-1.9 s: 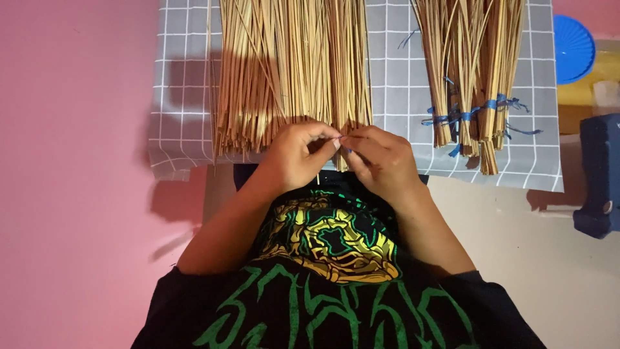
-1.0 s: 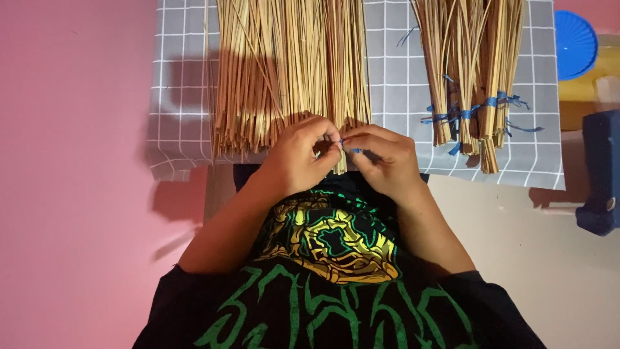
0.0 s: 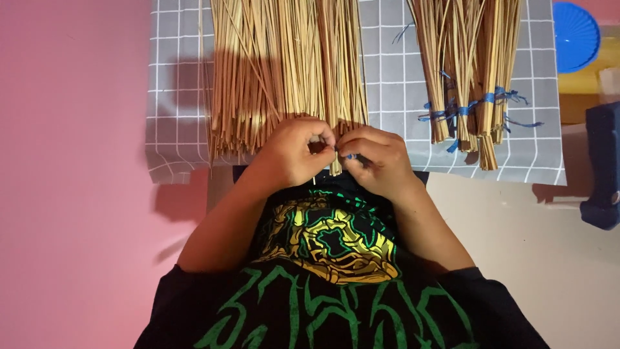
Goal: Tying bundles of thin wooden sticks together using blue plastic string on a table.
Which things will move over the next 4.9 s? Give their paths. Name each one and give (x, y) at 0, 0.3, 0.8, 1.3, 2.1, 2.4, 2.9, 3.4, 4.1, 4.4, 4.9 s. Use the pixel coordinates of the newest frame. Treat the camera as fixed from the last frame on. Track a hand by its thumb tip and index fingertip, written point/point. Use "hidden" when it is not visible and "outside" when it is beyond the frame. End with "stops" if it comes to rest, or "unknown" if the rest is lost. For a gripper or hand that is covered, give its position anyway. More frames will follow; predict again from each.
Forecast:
bundle of thin wooden sticks: (330, 68) (330, 67) (330, 67) (331, 67) (329, 68) (328, 70) (329, 70) (330, 73) (333, 57) (335, 59) (379, 53)
blue plastic string: (337, 148) (338, 146) (340, 140) (339, 136) (347, 137) (349, 131) (339, 141) (340, 144) (338, 128) (342, 134) (341, 133)
left hand: (333, 150)/(331, 153) (337, 148)/(336, 146) (338, 140)/(342, 139) (331, 132)/(336, 134) (336, 140)/(343, 134) (338, 144)/(343, 136) (329, 137)/(323, 129) (330, 136)/(323, 128) (311, 127)/(318, 126) (316, 129)/(322, 126) (314, 123)/(321, 120)
right hand: (341, 147)/(340, 158) (346, 141)/(344, 155) (342, 137)/(343, 146) (348, 136)/(361, 116) (346, 138)/(354, 121) (345, 136)/(354, 120) (342, 139)/(353, 130) (344, 138)/(362, 127) (366, 127)/(364, 127) (370, 124)/(371, 122) (372, 115)/(371, 111)

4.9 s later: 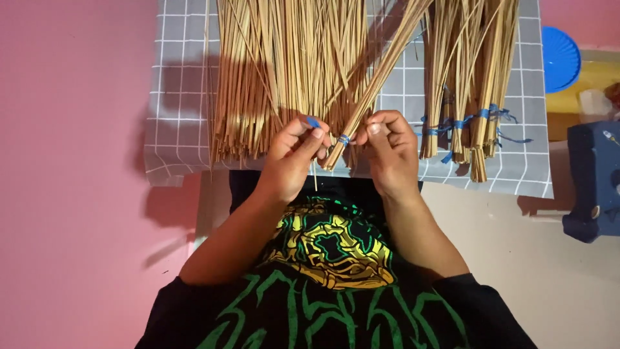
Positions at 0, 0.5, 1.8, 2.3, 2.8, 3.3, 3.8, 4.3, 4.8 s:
bundle of thin wooden sticks: (385, 66) (379, 75) (316, 65) (315, 77) (320, 76) stops
blue plastic string: (344, 141) (350, 151) (339, 125) (342, 142) (349, 141) (349, 140) (340, 146) (340, 149) (337, 151)
left hand: (319, 130)/(325, 127) (349, 154)/(355, 157) (337, 135)/(343, 134) (334, 147)/(336, 137) (342, 144)/(343, 135) (332, 145)/(341, 135) (331, 145)/(325, 132) (334, 152)/(326, 140) (333, 150)/(339, 135)
right hand: (375, 124)/(374, 121) (360, 144)/(357, 141) (349, 133)/(344, 131) (341, 139)/(341, 119) (338, 141)/(340, 133) (342, 143)/(340, 132) (341, 143)/(338, 144) (340, 149)/(343, 144) (341, 145)/(344, 149)

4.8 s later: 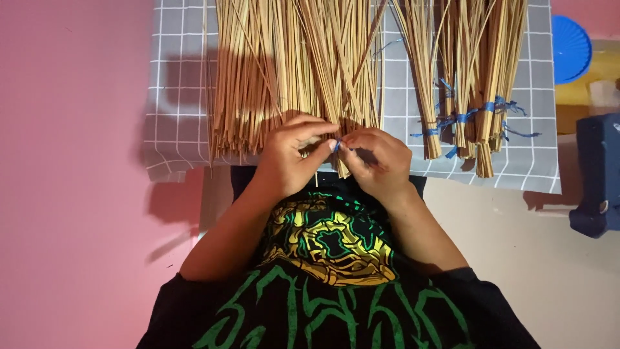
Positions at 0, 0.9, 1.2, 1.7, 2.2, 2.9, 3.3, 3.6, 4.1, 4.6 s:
bundle of thin wooden sticks: (323, 73) (322, 60) (318, 53) (310, 31) outside (474, 10) stops
blue plastic string: (338, 146) (343, 137) (341, 136) (354, 149) (336, 188) (414, 143) (456, 119) (485, 102) stops
bundle of thin wooden sticks: (422, 68) (422, 68) (422, 68) (422, 68) (422, 68) (422, 68) (422, 68) (431, 36) (426, 41) (426, 41)
left hand: (334, 146)/(340, 130) (327, 141)/(325, 152) (328, 136)/(329, 144) (355, 153)/(350, 170) (291, 106)/(309, 100) (228, 86)/(223, 123) (246, 91)/(234, 102) (247, 89)/(229, 82) (218, 82)/(224, 90) (199, 93)/(215, 107)
right hand: (342, 141)/(345, 145) (366, 139)/(353, 132) (371, 140)/(352, 136) (357, 149)/(352, 122) (332, 195)/(325, 158) (461, 92)/(466, 68) (457, 87)/(465, 65) (388, 102)/(394, 88) (354, 118)/(365, 92) (359, 121)/(368, 100)

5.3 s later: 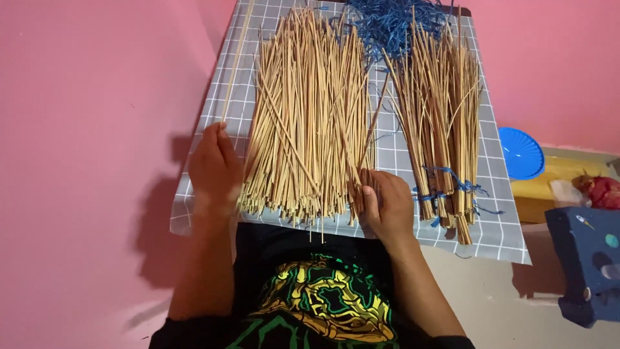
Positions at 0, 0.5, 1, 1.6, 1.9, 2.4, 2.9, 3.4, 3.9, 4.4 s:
handful of loose wooden sticks: (238, 53) (488, 190) (492, 127) (502, 127) (503, 125) (501, 126) (496, 120) (495, 197) (433, 90) (455, 100)
left hand: (221, 131)/(225, 130) (290, 194)/(298, 180) (249, 165)/(243, 166) (221, 160)/(221, 161) (216, 143)/(219, 147) (237, 91)/(243, 102) (218, 38)/(219, 49) (333, 221)/(335, 205) (225, 170)/(222, 170) (220, 168)/(213, 173)
right hand: (365, 189)/(370, 175) (414, 181)/(387, 168) (398, 177)/(385, 170) (399, 178)/(386, 172) (399, 178)/(386, 172) (398, 178)/(388, 172) (404, 178)/(394, 173) (426, 181)/(397, 183) (390, 175)/(377, 180) (386, 171)/(380, 180)

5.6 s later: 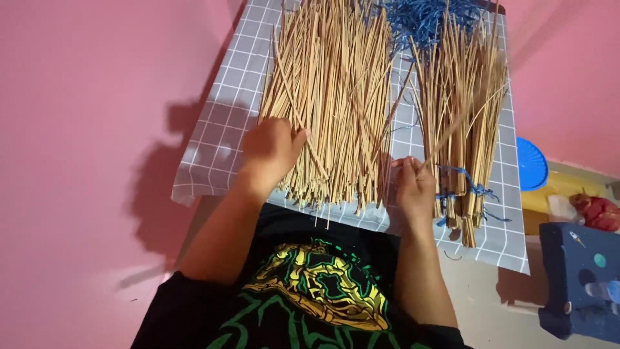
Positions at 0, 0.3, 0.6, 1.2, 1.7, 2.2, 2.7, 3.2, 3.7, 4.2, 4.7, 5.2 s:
handful of loose wooden sticks: (484, 92) (497, 89) (508, 94) (562, 167) (473, 91) (523, 162) (448, 77) (454, 80) (451, 82) (487, 125) (501, 98) (455, 78)
left hand: (308, 140)/(288, 149) (299, 137)/(289, 146) (289, 128)/(286, 131) (326, 128)/(306, 151) (307, 151)/(294, 165) (331, 183)/(336, 177) (262, 133)/(256, 139) (259, 133)/(257, 138) (241, 105)/(243, 103) (361, 180)/(366, 177) (252, 139)/(243, 143) (241, 134)/(238, 137)
right hand: (405, 162)/(389, 170) (407, 162)/(391, 167) (410, 164)/(396, 166) (493, 149)/(468, 158) (403, 163)/(391, 166) (433, 153)/(407, 161) (399, 160)/(388, 167) (402, 161)/(388, 166) (402, 164)/(389, 167) (339, 208)/(336, 221) (402, 154)/(392, 158) (400, 158)/(386, 155)

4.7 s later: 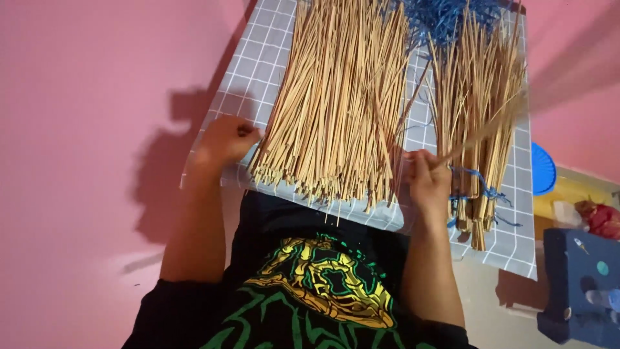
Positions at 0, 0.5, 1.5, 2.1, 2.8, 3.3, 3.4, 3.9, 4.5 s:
handful of loose wooden sticks: (523, 102) (476, 80) (550, 190) (490, 85) (544, 199) (565, 180) (570, 167) (511, 83) (520, 139)
left hand: (264, 133)/(254, 136) (252, 126)/(249, 129) (314, 155)/(321, 150) (256, 129)/(248, 132) (360, 193)/(377, 176) (282, 139)/(286, 119) (256, 106)/(253, 110) (257, 117)/(250, 125) (346, 178)/(353, 176)
right hand: (416, 154)/(406, 158) (413, 159)/(399, 155) (471, 159)/(434, 163) (416, 158)/(399, 158) (416, 166)/(388, 180) (497, 147)/(471, 147) (496, 144)/(472, 145) (418, 158)/(402, 159) (378, 178)/(374, 160)

